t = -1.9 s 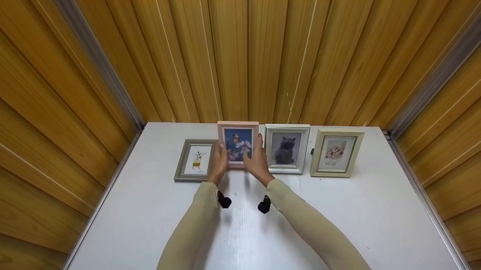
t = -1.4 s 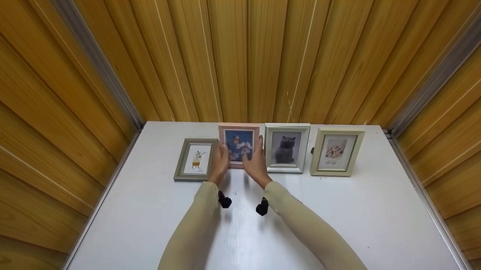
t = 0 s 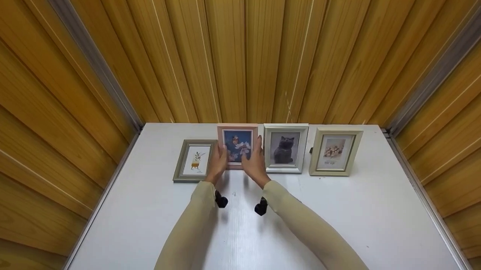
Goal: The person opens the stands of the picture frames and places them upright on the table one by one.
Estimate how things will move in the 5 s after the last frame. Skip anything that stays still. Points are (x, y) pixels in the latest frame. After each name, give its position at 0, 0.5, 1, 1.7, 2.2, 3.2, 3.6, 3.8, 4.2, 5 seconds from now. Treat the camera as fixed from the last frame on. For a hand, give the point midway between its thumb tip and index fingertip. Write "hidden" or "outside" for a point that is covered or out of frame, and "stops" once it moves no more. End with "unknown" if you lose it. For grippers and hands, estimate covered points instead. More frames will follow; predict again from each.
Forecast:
left hand: (226, 144) (216, 143) (209, 146) (186, 154) (179, 158) (182, 155) (183, 157) (184, 159) (189, 159) (186, 163)
right hand: (256, 147) (255, 145) (240, 150) (212, 159) (204, 160) (203, 158) (203, 159) (205, 160) (207, 162) (210, 164)

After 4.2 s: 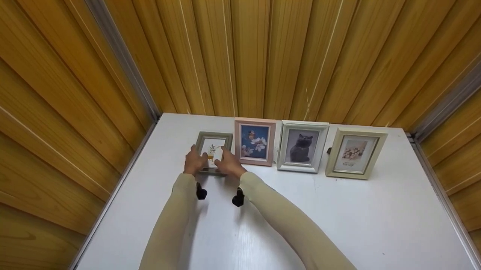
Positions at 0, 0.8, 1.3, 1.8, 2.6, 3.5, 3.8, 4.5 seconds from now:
gray-green picture frame with potted plant print: (213, 153) (212, 155) (211, 158) (211, 158) (210, 156) (203, 143) stops
left hand: (204, 151) (201, 155) (198, 165) (197, 166) (198, 166) (192, 156) stops
right hand: (222, 155) (224, 158) (226, 163) (226, 163) (227, 164) (228, 146) stops

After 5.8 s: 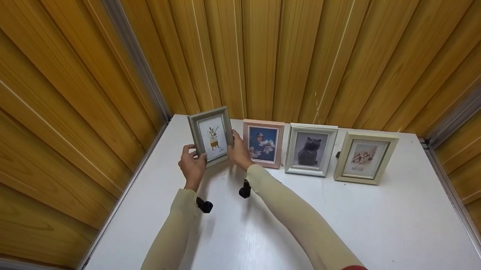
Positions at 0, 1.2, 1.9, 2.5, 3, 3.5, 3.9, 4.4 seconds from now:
gray-green picture frame with potted plant print: (213, 137) (215, 136) (218, 133) (220, 132) (224, 132) stops
left hand: (205, 152) (209, 150) (213, 148) (218, 146) (221, 146) (223, 145) stops
right hand: (236, 140) (234, 142) (225, 121) (216, 118) (213, 117) (215, 117) stops

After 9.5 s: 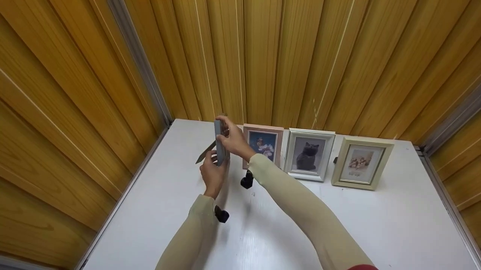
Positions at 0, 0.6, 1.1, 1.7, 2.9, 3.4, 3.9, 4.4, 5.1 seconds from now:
left hand: (227, 156) (227, 157) (223, 158) (210, 157) (204, 153) (203, 150) (205, 150) stops
right hand: (220, 129) (220, 130) (221, 131) (235, 135) (238, 139) (237, 143) (237, 146) stops

